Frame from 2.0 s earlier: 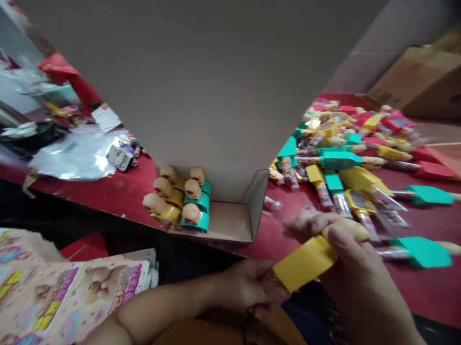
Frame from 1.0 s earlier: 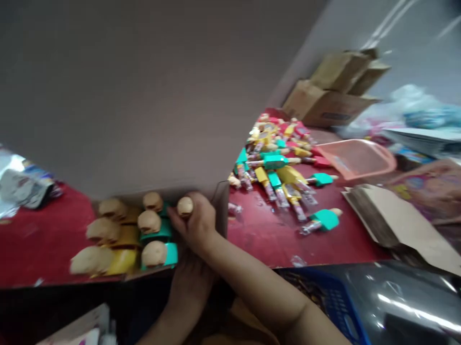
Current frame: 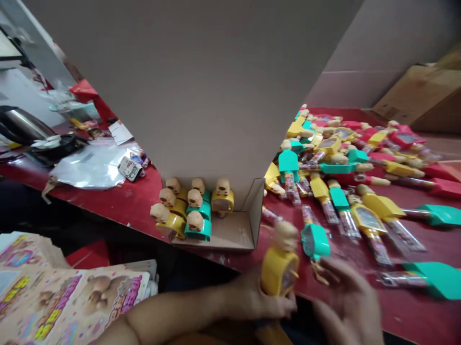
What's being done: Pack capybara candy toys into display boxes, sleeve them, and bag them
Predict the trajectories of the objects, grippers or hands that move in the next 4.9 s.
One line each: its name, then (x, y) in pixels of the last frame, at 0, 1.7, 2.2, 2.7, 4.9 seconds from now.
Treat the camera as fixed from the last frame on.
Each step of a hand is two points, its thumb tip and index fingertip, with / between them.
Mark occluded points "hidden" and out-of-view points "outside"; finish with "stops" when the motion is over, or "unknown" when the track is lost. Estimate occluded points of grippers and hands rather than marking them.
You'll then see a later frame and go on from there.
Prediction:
yellow capybara candy toy: (279, 268) (208, 203) stops
right hand: (305, 295)/(309, 255) (284, 172)/(278, 170) unknown

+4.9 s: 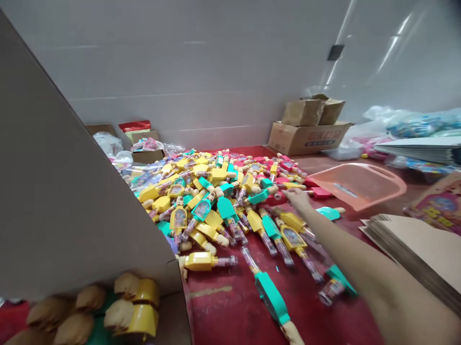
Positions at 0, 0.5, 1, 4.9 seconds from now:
red capybara candy toy: (279, 197) outside hidden (119, 332)
left hand: (218, 304)/(219, 285) outside outside outside

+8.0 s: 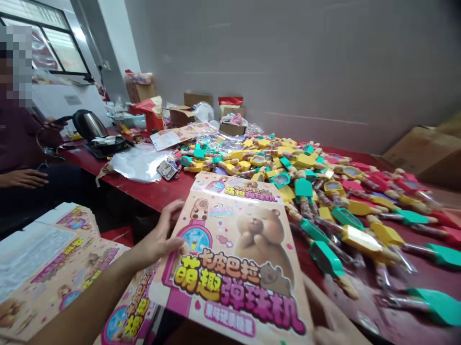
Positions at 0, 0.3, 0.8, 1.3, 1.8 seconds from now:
printed capybara display box: (234, 254) (236, 221) (237, 214) (255, 221) (250, 211)
left hand: (186, 238)/(189, 212) (199, 236)/(193, 229) (197, 219)/(193, 215) (198, 235)/(193, 234) (199, 230)/(194, 230)
right hand: (303, 327)/(270, 289) (262, 250)/(262, 250) (261, 233)/(261, 232) (269, 245)/(271, 247) (269, 238)/(271, 241)

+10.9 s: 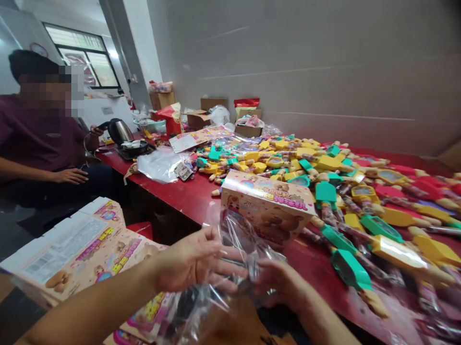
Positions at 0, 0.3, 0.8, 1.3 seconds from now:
clear plastic bag: (227, 278) (210, 271) (219, 233) (334, 44)
left hand: (226, 245)/(218, 248) (184, 223)/(173, 238) (210, 168)/(224, 161) (228, 127)/(224, 123)

